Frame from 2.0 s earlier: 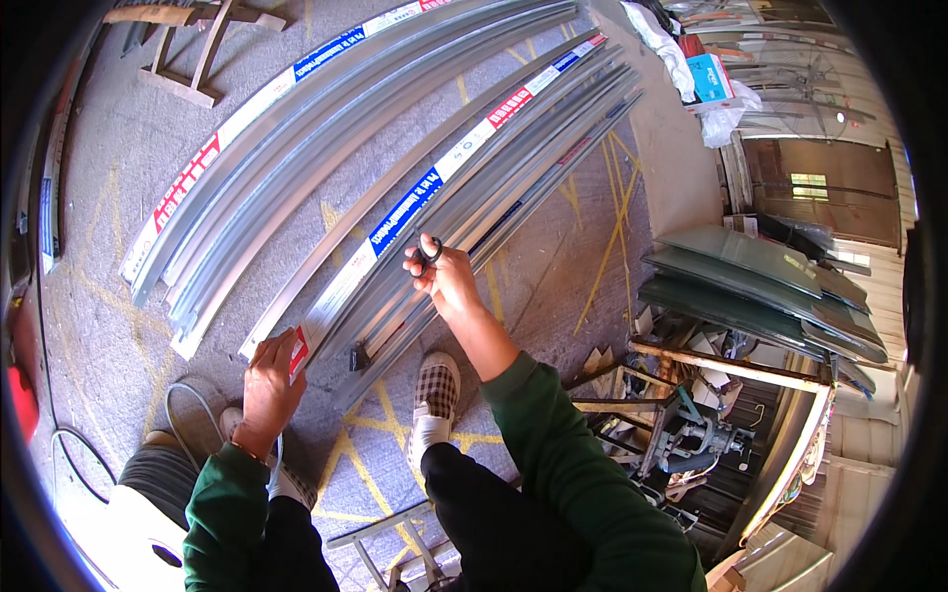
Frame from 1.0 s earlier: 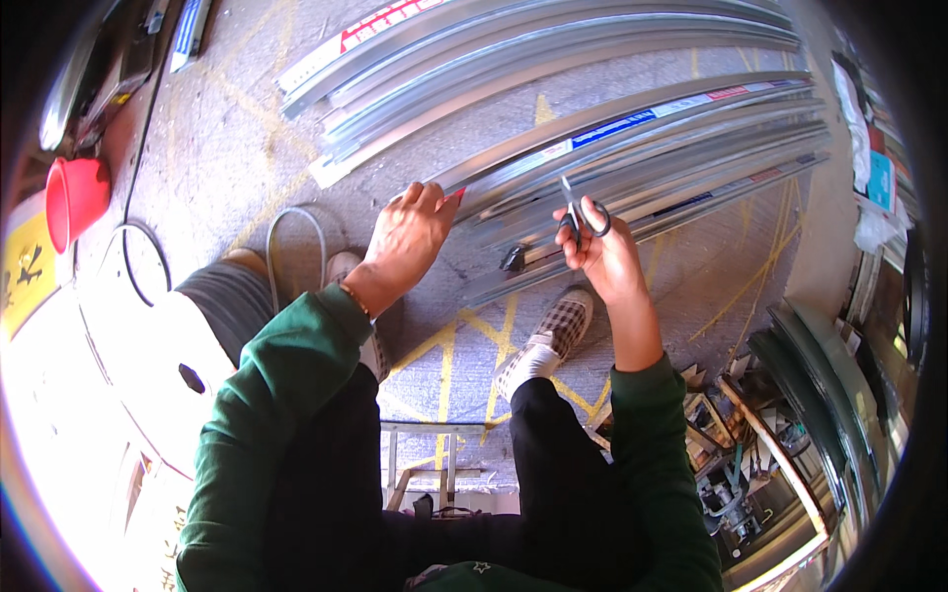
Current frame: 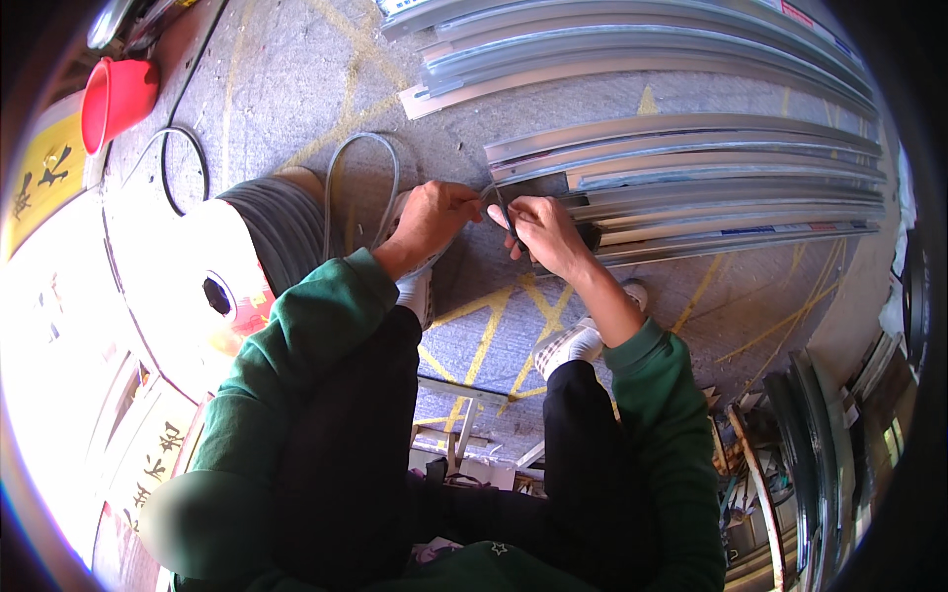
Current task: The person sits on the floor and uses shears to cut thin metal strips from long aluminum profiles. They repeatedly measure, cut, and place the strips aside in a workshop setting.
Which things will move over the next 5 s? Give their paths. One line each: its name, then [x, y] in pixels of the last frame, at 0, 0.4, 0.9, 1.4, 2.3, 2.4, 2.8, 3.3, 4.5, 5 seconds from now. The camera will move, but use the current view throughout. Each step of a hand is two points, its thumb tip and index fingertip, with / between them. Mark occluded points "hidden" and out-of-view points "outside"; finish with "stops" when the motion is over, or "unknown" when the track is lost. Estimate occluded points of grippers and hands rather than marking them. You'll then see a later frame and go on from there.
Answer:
black-handled scissors: [508, 221] [503, 219] [520, 251] [534, 256] [538, 251] [538, 251] [538, 249] [524, 220] [615, 194] [570, 191]
left hand: [478, 206]/[477, 206] [477, 207]/[475, 205] [459, 186]/[458, 188] [460, 187]/[459, 179] [468, 175]/[463, 169] [460, 176]/[459, 169] [468, 177]/[463, 169] [477, 175]/[471, 168] [474, 185]/[469, 176] [474, 189]/[471, 190]
right hand: [493, 208]/[506, 232] [489, 213]/[506, 233] [502, 238]/[512, 264] [520, 246]/[523, 269] [528, 246]/[530, 270] [528, 247]/[530, 270] [528, 245]/[530, 270] [524, 208]/[511, 233] [630, 181]/[602, 192] [578, 188]/[552, 191]

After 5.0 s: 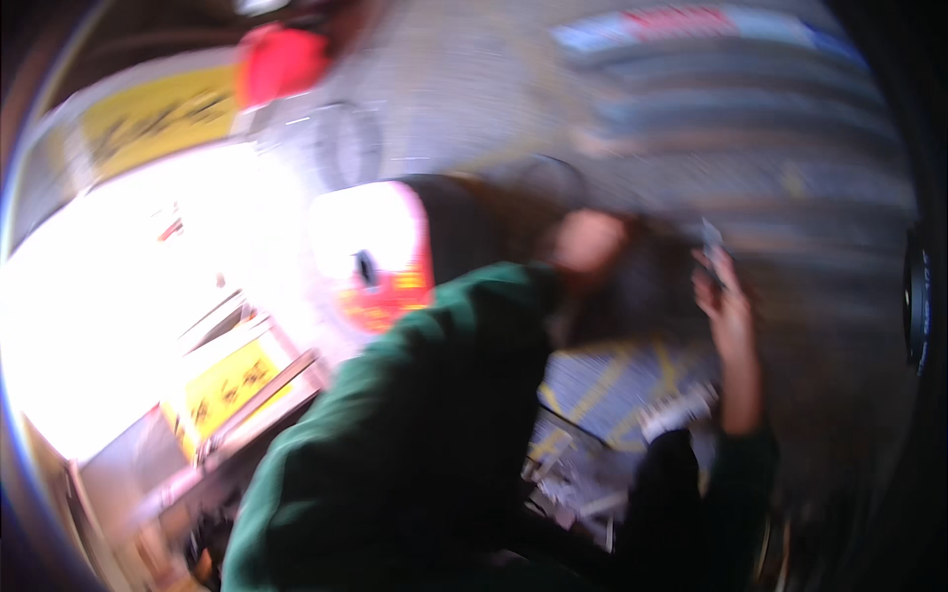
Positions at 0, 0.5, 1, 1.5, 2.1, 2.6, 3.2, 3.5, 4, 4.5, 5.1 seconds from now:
black-handled scissors: [713, 256] [733, 264] [725, 261] [724, 262] [847, 255] [774, 276] [723, 265] [722, 263] [753, 264] [791, 262] [735, 263]
grey flexible seal strip: [551, 160] [537, 159] [551, 160] [551, 159] [503, 164] [489, 165] [476, 230] [480, 234] [508, 231] [628, 221] [637, 219]
right hand: [721, 254]/[697, 252] [745, 255]/[726, 252] [738, 255]/[714, 262] [732, 258]/[710, 251] [854, 246]/[846, 231] [790, 267]/[772, 255] [738, 264]/[713, 265] [737, 259]/[711, 261] [766, 256]/[746, 254] [805, 252]/[783, 250] [746, 257]/[723, 260]

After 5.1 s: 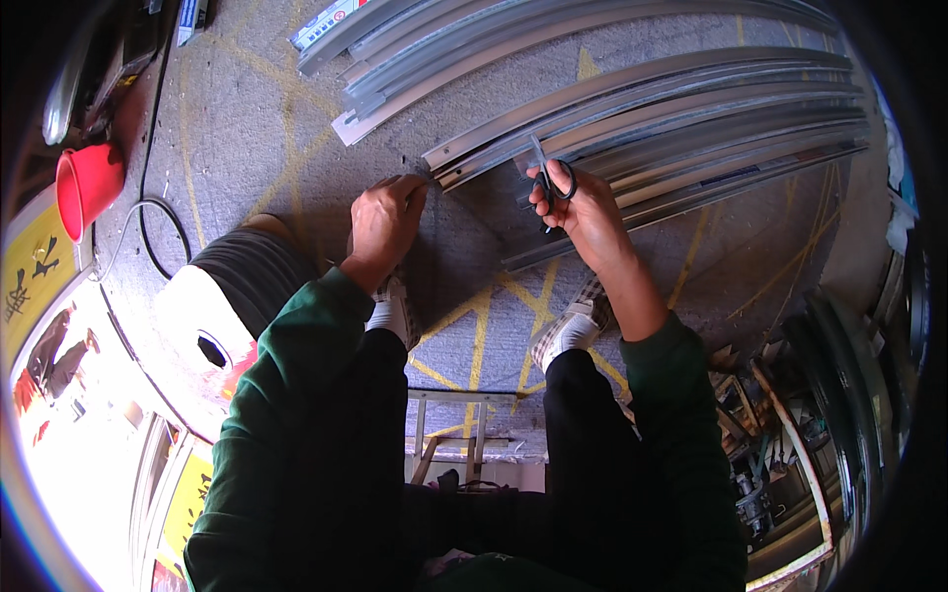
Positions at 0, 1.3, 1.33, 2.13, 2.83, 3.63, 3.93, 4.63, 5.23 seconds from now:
black-handled scissors: [548, 175] [630, 132] [630, 132] [599, 179] [586, 205] [598, 215] [478, 312] [509, 294] [586, 237]
spool of grey seal strip with red end card: [234, 308] [234, 308] [234, 308] [234, 308] [234, 308] [229, 305] [237, 358] [220, 372] [211, 361]
grey flexible seal strip: [430, 179] [391, 261] [390, 261] [340, 159] [209, 376] [486, 300] [464, 303] [439, 227] [439, 227]
left hand: [422, 191]/[420, 186] [339, 379]/[332, 375] [333, 381]/[327, 378] [339, 252]/[336, 256] [106, 379]/[107, 347] [218, 332]/[205, 329] [212, 375]/[222, 382] [181, 395]/[189, 392] [413, 237]/[405, 187]
right hand: [556, 163]/[535, 176] [637, 120]/[616, 118] [637, 121]/[616, 118] [611, 165]/[586, 168] [598, 190]/[573, 193] [614, 214]/[584, 208] [497, 344]/[496, 322] [515, 316]/[509, 293] [583, 238]/[573, 233]

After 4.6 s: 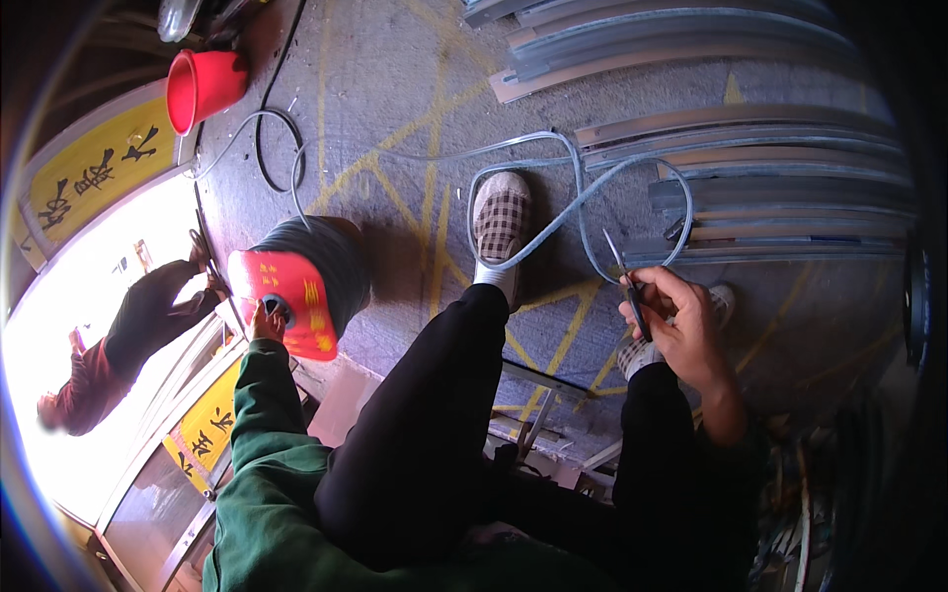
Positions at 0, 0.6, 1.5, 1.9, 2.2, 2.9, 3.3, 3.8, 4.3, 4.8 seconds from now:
black-handled scissors: [628, 284] [707, 253] [677, 185] [677, 183] [711, 180] [701, 181] [697, 180] [807, 167] [657, 215] [597, 194]
grey flexible seal strip: [570, 207] [570, 207] [416, 91] [452, 134] [453, 130] [455, 132] [454, 133] [470, 149] [457, 139] [449, 135]
left hand: [254, 299]/[262, 299] [552, 204]/[557, 155] [538, 150]/[546, 130] [605, 173]/[615, 148] [604, 171]/[616, 148] [604, 171]/[614, 149] [600, 172]/[609, 150] [595, 170]/[606, 148] [549, 171]/[549, 151] [559, 173]/[559, 168]
right hand: [627, 307]/[627, 283] [706, 252]/[695, 246] [693, 179]/[666, 186] [689, 174]/[665, 181] [723, 171]/[701, 170] [714, 173]/[688, 179] [707, 170]/[685, 176] [814, 154]/[799, 155] [662, 209]/[642, 216] [582, 182]/[592, 208]

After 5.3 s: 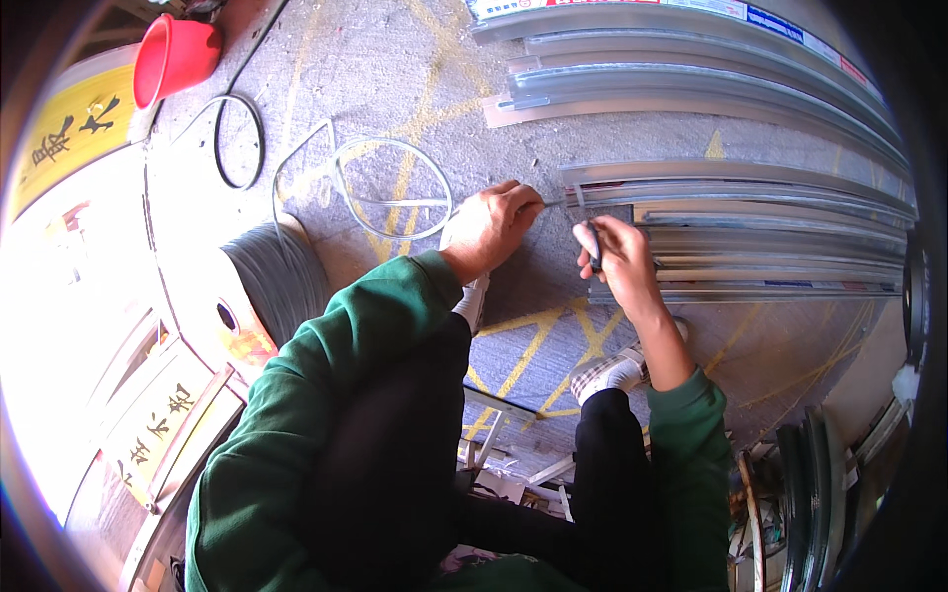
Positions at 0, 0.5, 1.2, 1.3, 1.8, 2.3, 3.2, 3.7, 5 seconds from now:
black-handled scissors: [590, 234] [620, 246] [746, 262] [694, 259] [622, 271] [635, 264] [632, 267] [627, 265] [590, 222]
grey flexible seal strip: [415, 152] [423, 204] [591, 66] [498, 81] [463, 118] [437, 110] [411, 106] stops
left hand: [539, 212]/[538, 210] [570, 278]/[568, 265] [386, 154]/[386, 86] [473, 202]/[500, 132] [585, 303]/[591, 289] [534, 185]/[533, 181] [536, 171]/[535, 169] [536, 173]/[535, 170] [550, 174]/[546, 169]
right hand: [577, 231]/[578, 236] [611, 255]/[616, 233] [733, 266]/[740, 248] [678, 268]/[687, 243] [602, 280]/[611, 257] [615, 272]/[622, 252] [614, 274]/[622, 255] [611, 270]/[616, 255] [592, 217]/[578, 227]

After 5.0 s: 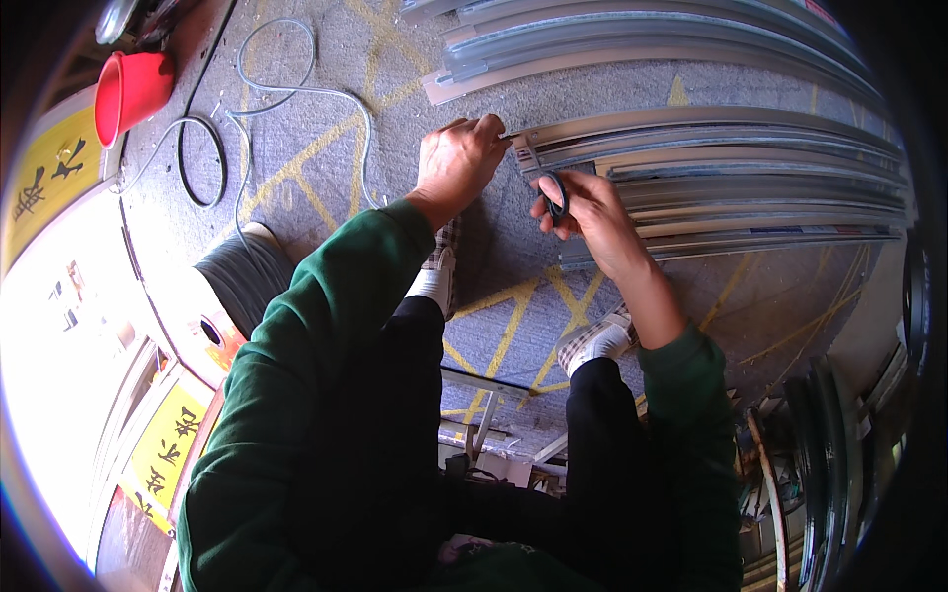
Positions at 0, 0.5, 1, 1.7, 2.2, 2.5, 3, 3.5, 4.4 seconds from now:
black-handled scissors: [547, 185] [539, 178] [656, 157] [588, 174] [588, 170] [588, 171] [592, 169] [607, 173] [597, 170]
grey flexible seal strip: [354, 98] [353, 98] [350, 111] [361, 153] [365, 149] [367, 149] [367, 148] [369, 149] hidden
right hand: [546, 179]/[536, 192] [536, 173]/[527, 186] [658, 151]/[642, 154] [593, 169]/[576, 178] [589, 165]/[573, 173] [588, 167]/[575, 176] [592, 166]/[578, 172] [613, 168]/[596, 176] [599, 165]/[584, 174]

